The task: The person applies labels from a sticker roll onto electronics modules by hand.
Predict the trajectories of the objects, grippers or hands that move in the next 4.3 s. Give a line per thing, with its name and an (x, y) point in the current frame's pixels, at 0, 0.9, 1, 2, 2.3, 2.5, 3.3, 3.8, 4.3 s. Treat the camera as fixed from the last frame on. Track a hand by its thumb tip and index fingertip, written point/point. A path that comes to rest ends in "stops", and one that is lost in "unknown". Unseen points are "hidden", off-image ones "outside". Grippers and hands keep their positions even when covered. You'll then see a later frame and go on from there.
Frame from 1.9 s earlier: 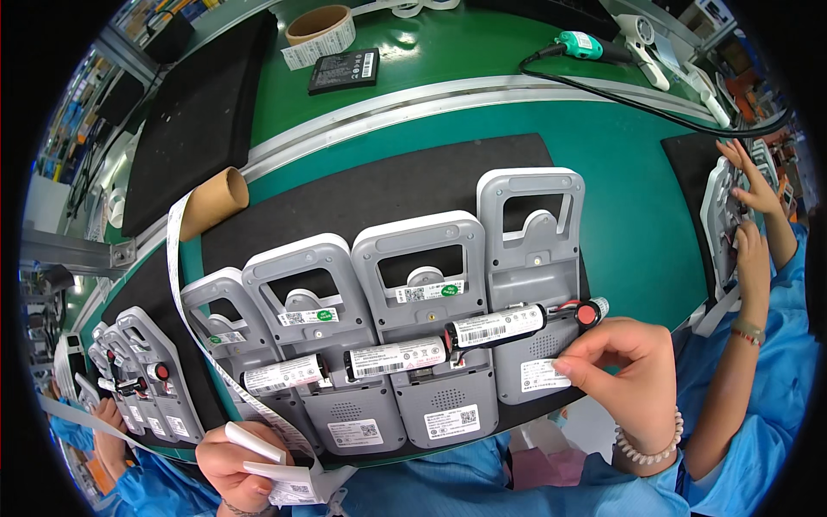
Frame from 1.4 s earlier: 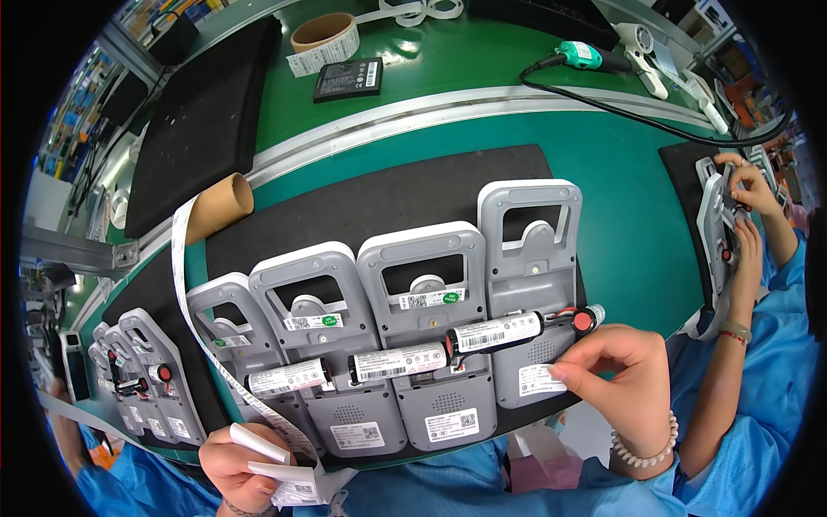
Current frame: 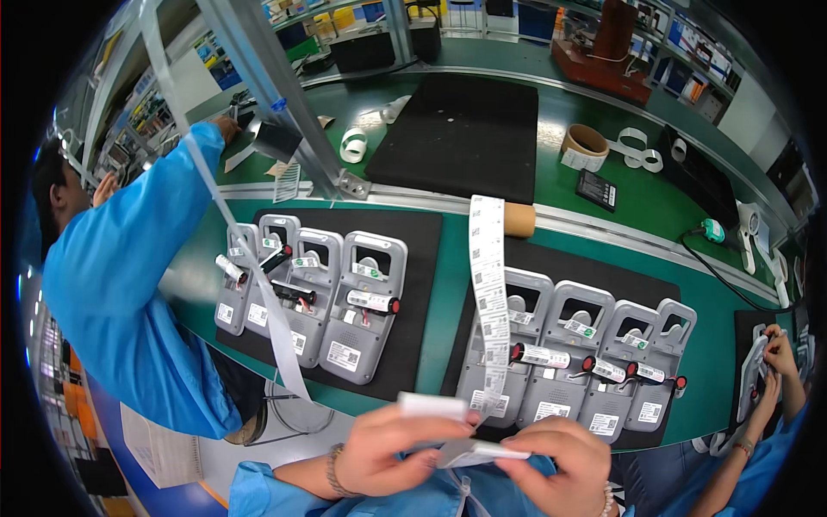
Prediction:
white label strip: (442, 414) (398, 431) (404, 415) (446, 412) (396, 403) (381, 402) (397, 417) (394, 417) (411, 400)
small clear sticker: hidden hidden hidden hidden (539, 413) (509, 420) (495, 414) (493, 414) (490, 404)
left hand: (444, 453)/(460, 428) (415, 468)/(432, 454) (418, 459)/(431, 444) (472, 459)/(466, 437) (433, 455)/(427, 428) (411, 456)/(411, 426) (421, 458)/(425, 436) (418, 456)/(421, 435) (436, 445)/(432, 419)
right hand: (507, 460)/(517, 443) (420, 442)/(412, 427) (436, 429)/(438, 406) (491, 440)/(507, 427) (537, 417)/(550, 407) (519, 419)/(528, 414) (511, 414)/(520, 414) (508, 413)/(517, 414) (496, 426)/(518, 409)

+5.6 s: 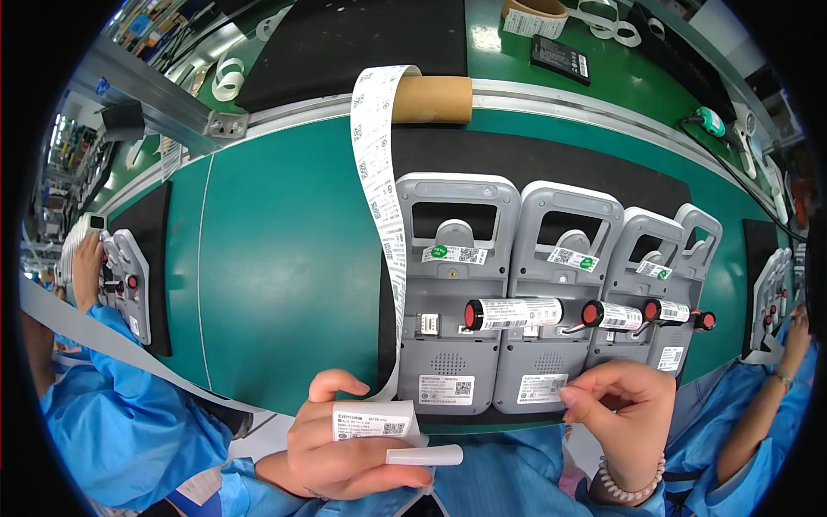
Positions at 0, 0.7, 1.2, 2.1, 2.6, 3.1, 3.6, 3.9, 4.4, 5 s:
white label strip: (375, 421) (369, 421) (369, 419) (380, 443) (390, 411) (391, 402) (390, 403) (392, 403) (394, 408) (403, 408)
left hand: (429, 488)/(402, 451) (423, 485)/(402, 452) (421, 484)/(398, 449) (425, 506)/(391, 469) (435, 457)/(423, 439) (426, 446)/(420, 430) (429, 449)/(424, 428) (430, 450)/(424, 434) (433, 452)/(428, 435) (428, 449)/(447, 435)
right hand: (566, 394)/(576, 389) (560, 394)/(568, 391) (573, 387)/(599, 388) (459, 487)/(474, 481) (630, 390)/(635, 382) (620, 389)/(627, 386) unknown

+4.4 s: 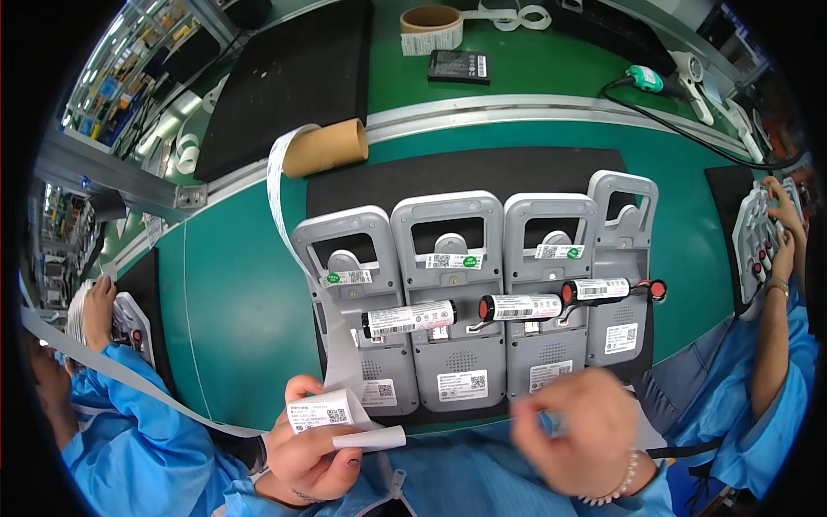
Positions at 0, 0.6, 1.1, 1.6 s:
left hand: (362, 449)/(358, 434) (362, 447)/(367, 432) (379, 455)/(374, 442) (358, 469)/(340, 441)
right hand: (520, 414)/(535, 401) (385, 448)/(386, 430) (392, 455)/(400, 435) (394, 474)/(408, 448)

